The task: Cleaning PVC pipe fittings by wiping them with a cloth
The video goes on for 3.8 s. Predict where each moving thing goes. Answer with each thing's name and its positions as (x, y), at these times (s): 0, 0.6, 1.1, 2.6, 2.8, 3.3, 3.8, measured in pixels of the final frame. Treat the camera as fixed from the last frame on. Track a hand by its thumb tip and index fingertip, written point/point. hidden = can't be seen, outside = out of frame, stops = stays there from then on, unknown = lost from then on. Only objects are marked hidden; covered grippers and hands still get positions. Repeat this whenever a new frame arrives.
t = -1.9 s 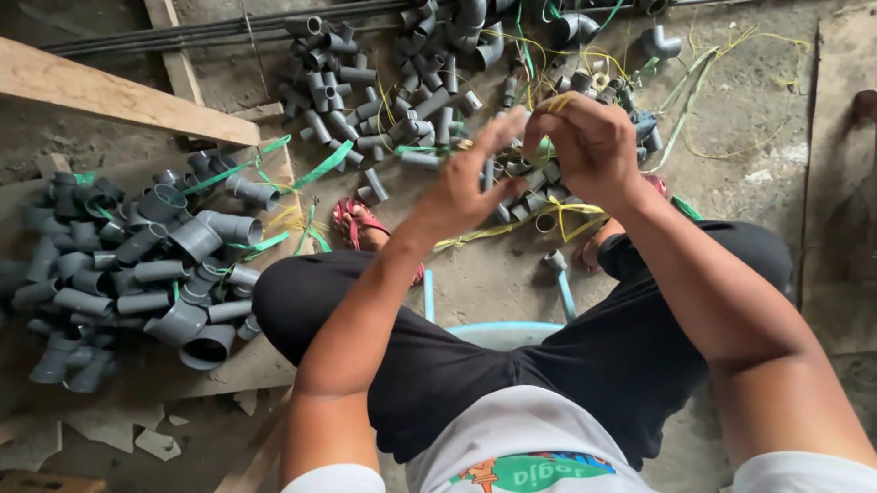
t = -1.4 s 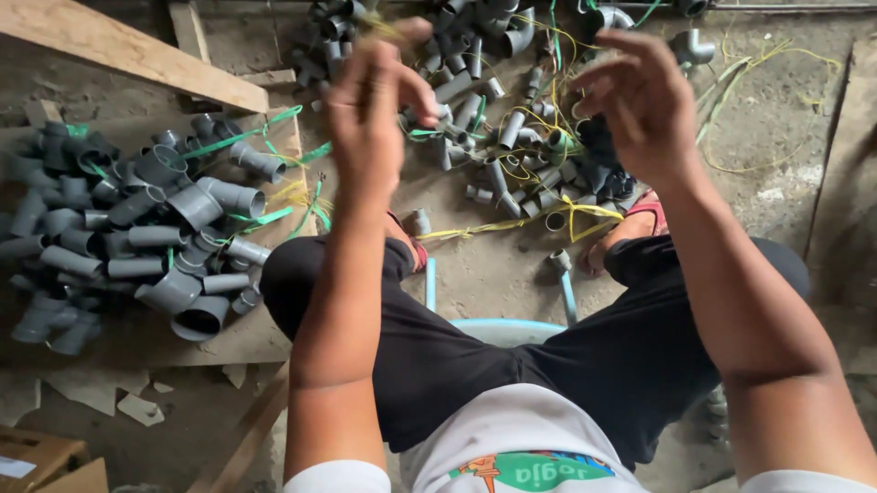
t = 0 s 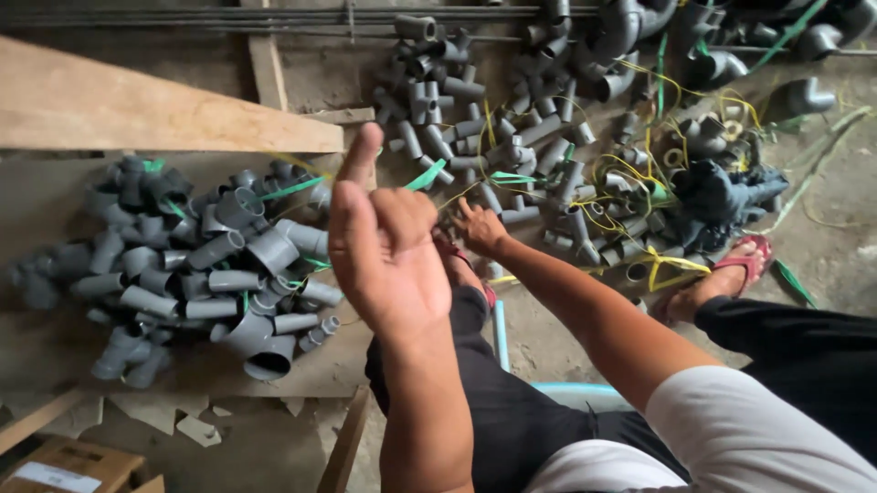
grey PVC tee fitting: (455, 219) (686, 217) (761, 229) (732, 221) (707, 217) (694, 221) hidden
dark blue-grey cloth: (719, 200) (719, 200) (719, 200) (868, 218) (835, 229) (782, 293) (795, 234)
short yellow plastic string: (299, 163) (632, 113) (690, 203) (650, 171) (662, 172) (677, 158) (685, 185)
left hand: (350, 195)/(367, 132) (678, 224)/(681, 171) (738, 250)/(714, 234) (726, 243)/(702, 224) (709, 243)/(677, 229) (677, 229)/(655, 258) (750, 306)/(714, 226)
right hand: (467, 231)/(449, 217) (669, 255)/(699, 176) (736, 280)/(875, 190) outside (831, 203)/(834, 201) (742, 302)/(758, 227) (794, 188)/(808, 171)

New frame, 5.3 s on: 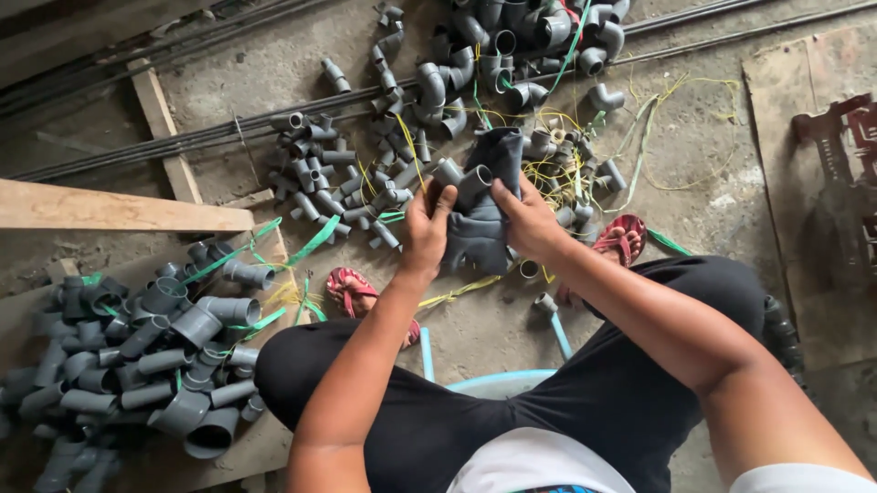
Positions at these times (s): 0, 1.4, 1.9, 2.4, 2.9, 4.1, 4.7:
grey PVC tee fitting: (463, 183) (480, 195) (474, 202) (475, 210) (503, 194) (494, 202) (516, 152)
dark blue-grey cloth: (488, 203) (507, 207) (493, 228) (498, 234) (516, 235) (525, 257) (499, 198)
short yellow plastic string: (411, 153) (443, 162) (440, 185) (428, 186) (444, 142) (437, 143) (452, 126)
left hand: (453, 188)/(454, 185) (494, 199)/(492, 197) (471, 214)/(470, 220) (464, 213)/(469, 224) (485, 208)/(490, 189) (474, 200)/(491, 193) (445, 182)/(448, 167)
right hand: (493, 182)/(484, 171) (492, 161)/(501, 175) (488, 181)/(499, 167) (498, 244)/(484, 179) (512, 233)/(499, 169) (515, 232)/(498, 232) (503, 199)/(513, 157)

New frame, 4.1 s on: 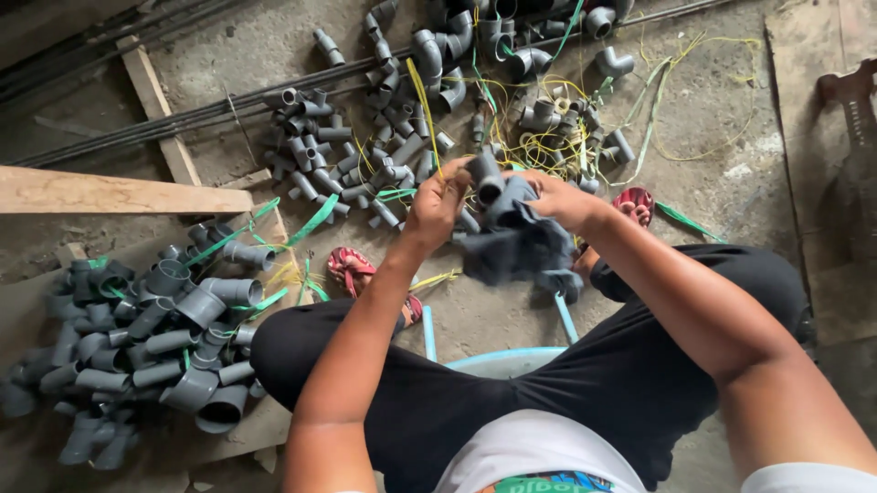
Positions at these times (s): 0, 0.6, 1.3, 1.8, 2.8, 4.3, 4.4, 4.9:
grey PVC tee fitting: (486, 178) (509, 124) (480, 168) hidden hidden (480, 175) (479, 175) (490, 205)
dark blue-grey cloth: (518, 236) (493, 174) (499, 218) (477, 226) (505, 190) (488, 184) (495, 184) (508, 152)
short yellow plastic string: (426, 116) (439, 97) (459, 145) (478, 144) (468, 114) (434, 124) (431, 130) (460, 150)
left hand: (466, 177)/(484, 168) (432, 158)/(437, 142) (471, 186)/(471, 181) (454, 172)/(465, 200) (477, 199)/(474, 190) (455, 181)/(454, 173) (455, 181)/(452, 175) (471, 194)/(471, 208)
right hand: (507, 209)/(491, 209) (497, 175)/(507, 129) (498, 208)/(486, 182) (480, 212)/(472, 173) (508, 172)/(506, 177) (507, 195)/(502, 129) (506, 192)/(504, 132) (495, 197)/(488, 187)

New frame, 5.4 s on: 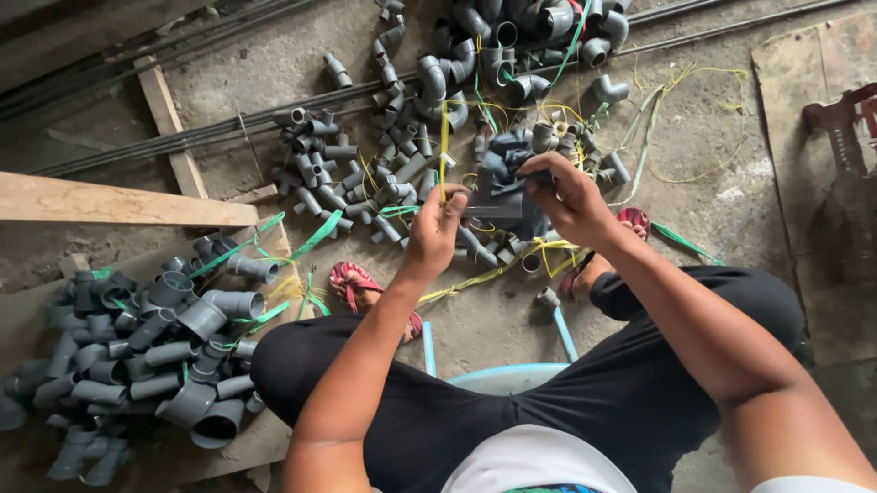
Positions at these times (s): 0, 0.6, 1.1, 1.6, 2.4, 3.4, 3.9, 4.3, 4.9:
grey PVC tee fitting: (492, 200) (471, 196) (461, 225) (457, 218) (439, 201) (461, 215) (455, 205) (458, 211) (403, 219)
dark blue-grey cloth: (514, 178) (494, 188) (491, 180) (516, 190) (516, 191) (468, 158) (474, 157) (466, 164) (455, 240)
short yellow plastic string: (444, 148) (426, 157) (436, 145) (416, 139) (385, 149) (399, 157) (398, 150) (411, 149) (388, 136)
left hand: (458, 199)/(466, 199) (446, 186)/(450, 206) (452, 189)/(472, 194) (449, 193)/(465, 209) (415, 167)/(453, 176) (467, 182)/(464, 192) (462, 190)/(459, 204) (467, 189)/(470, 205) (390, 190)/(425, 211)
right hand: (529, 185)/(519, 170) (503, 212)/(490, 190) (501, 200)/(492, 178) (528, 178)/(518, 159) (525, 190)/(507, 164) (546, 140)/(562, 138) (496, 182)/(496, 163) (508, 188)/(498, 152) (465, 270)/(446, 241)

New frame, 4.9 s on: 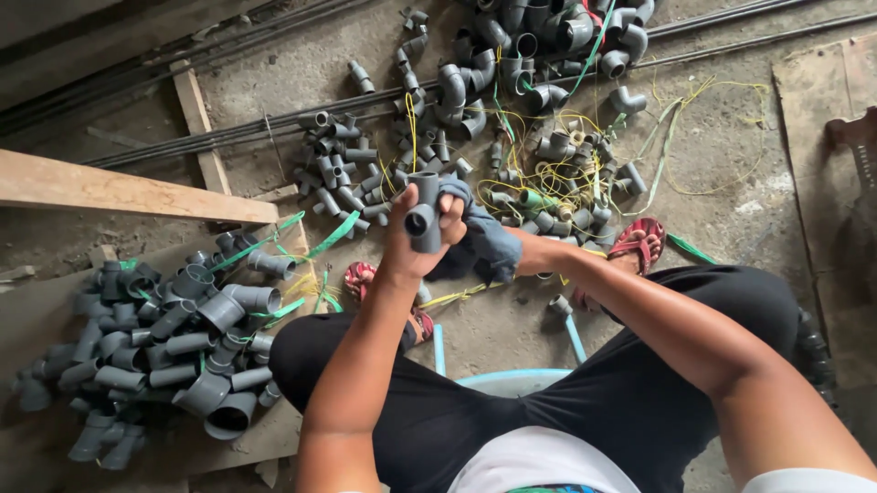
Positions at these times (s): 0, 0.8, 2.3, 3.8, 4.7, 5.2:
grey PVC tee fitting: (423, 214) (470, 212) (460, 200) (467, 210) (479, 214) (472, 210)
dark blue-grey cloth: (473, 238) (520, 174) (489, 196) (495, 188) (507, 177) (509, 185)
short yellow plastic string: (412, 133) (410, 155) (402, 157) (411, 161) (431, 143) (424, 136)
left hand: (412, 186)/(445, 207) (481, 189)/(485, 178) (460, 174)/(466, 185) (463, 178)/(470, 188) (492, 204)/(499, 199) (476, 182)/(484, 190)
right hand: (482, 268)/(463, 239) (488, 200)/(498, 192) (513, 189)/(514, 188) (514, 193)/(515, 183) (521, 182)/(533, 184) (538, 153)/(534, 172)

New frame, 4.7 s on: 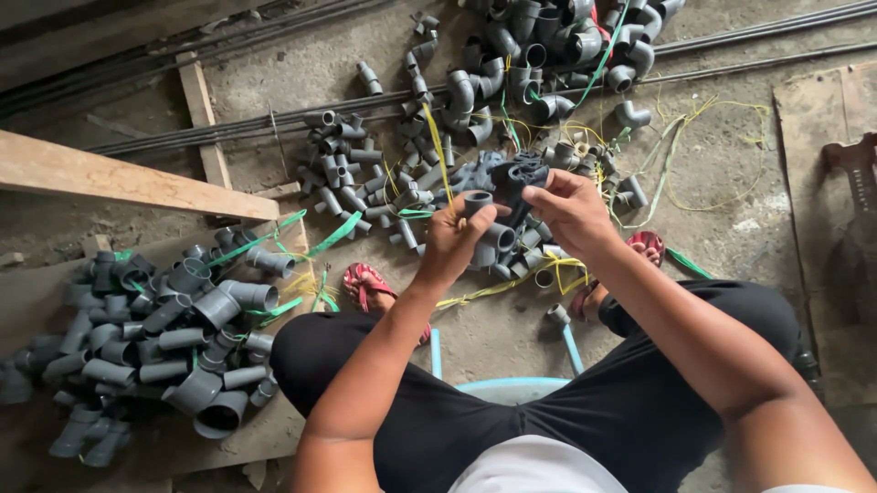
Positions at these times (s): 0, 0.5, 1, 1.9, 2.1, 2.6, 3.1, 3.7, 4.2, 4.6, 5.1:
grey PVC tee fitting: (485, 223) (478, 219) (471, 202) (471, 203) (474, 206) (475, 228) (479, 214) (496, 203) (479, 208) (464, 192) (484, 218)
dark blue-grey cloth: (513, 188) (516, 196) (507, 218) (496, 232) (498, 206) (495, 272) (511, 231) (530, 242) (506, 223) (540, 211) (532, 237)
short yellow plastic string: (440, 151) (433, 143) (430, 140) (451, 136) (479, 152) (455, 174) (451, 163) (499, 146) (473, 174) (425, 144) (454, 148)
left hand: (498, 214)/(505, 209) (484, 191)/(490, 199) (480, 191)/(474, 208) (491, 201)/(464, 207) (498, 207)/(468, 194) (488, 201)/(484, 231) (454, 190)/(480, 224) (499, 214)/(490, 180) (476, 186)/(476, 221) (456, 179)/(462, 189) (471, 188)/(481, 201)
right hand: (526, 193)/(537, 195) (545, 165)/(541, 183) (530, 197)/(526, 198) (528, 240)/(515, 168) (538, 233)/(507, 182) (520, 226)/(494, 186) (509, 235)/(533, 142) (528, 221)/(535, 145) (524, 230)/(510, 194) (545, 214)/(569, 127) (542, 221)/(538, 132)

